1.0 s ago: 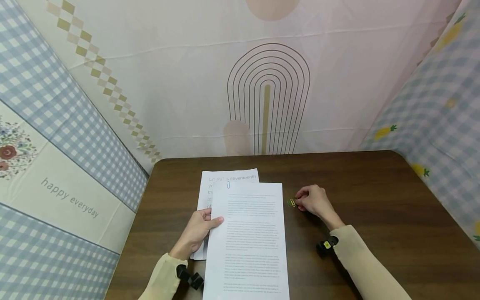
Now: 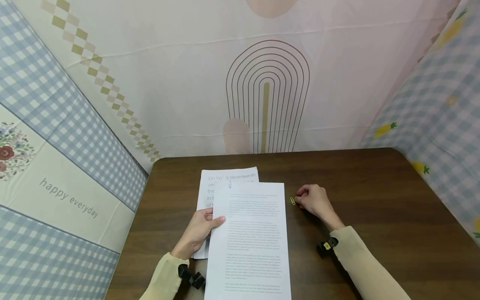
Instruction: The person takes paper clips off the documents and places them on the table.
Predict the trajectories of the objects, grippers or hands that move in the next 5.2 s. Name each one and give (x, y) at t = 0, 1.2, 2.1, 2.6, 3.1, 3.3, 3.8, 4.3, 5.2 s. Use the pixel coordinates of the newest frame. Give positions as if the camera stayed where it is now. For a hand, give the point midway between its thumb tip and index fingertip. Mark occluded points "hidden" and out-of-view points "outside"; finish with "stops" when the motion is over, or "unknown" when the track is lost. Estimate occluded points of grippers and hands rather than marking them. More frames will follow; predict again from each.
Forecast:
printed white document: (249, 242) (253, 246) (256, 245) (257, 246) stops
blue paper clip: (230, 184) (236, 187) (240, 188) (242, 187) (242, 187) (242, 187) (243, 187) stops
left hand: (227, 215) (232, 218) (236, 219) (236, 220) stops
right hand: (298, 197) (285, 177) (253, 183) (243, 188) (242, 190) (242, 190) (243, 189) (244, 189) (247, 187)

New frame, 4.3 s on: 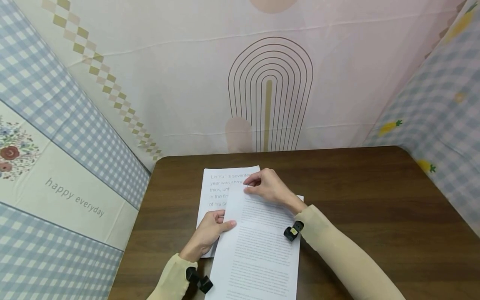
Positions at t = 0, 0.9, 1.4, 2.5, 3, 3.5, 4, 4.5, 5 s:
printed white document: (259, 247) (259, 248) (259, 248) (253, 248) (251, 247) (251, 246) (251, 245) (250, 244) (248, 241)
left hand: (239, 220) (239, 222) (239, 222) (234, 220) (233, 220) (231, 219) (231, 218) (230, 217) (227, 216)
right hand: (246, 188) (249, 186) (252, 183) (274, 177) (289, 179) (299, 185) (304, 191) (304, 194) (305, 195)

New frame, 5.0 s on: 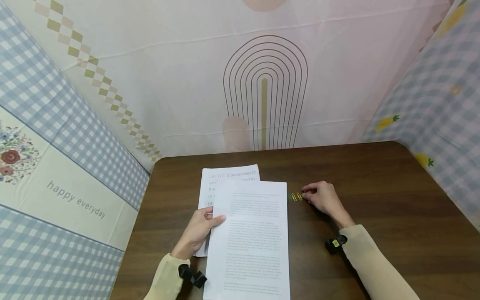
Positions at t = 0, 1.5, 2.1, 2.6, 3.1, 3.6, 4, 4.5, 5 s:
printed white document: (247, 239) (246, 234) (245, 234) (241, 228) (235, 218) (230, 210) stops
left hand: (227, 215) (224, 211) (223, 210) (219, 207) (213, 200) (209, 192) stops
right hand: (304, 192) (304, 193) (303, 188) (280, 188) (266, 196) (259, 198) stops

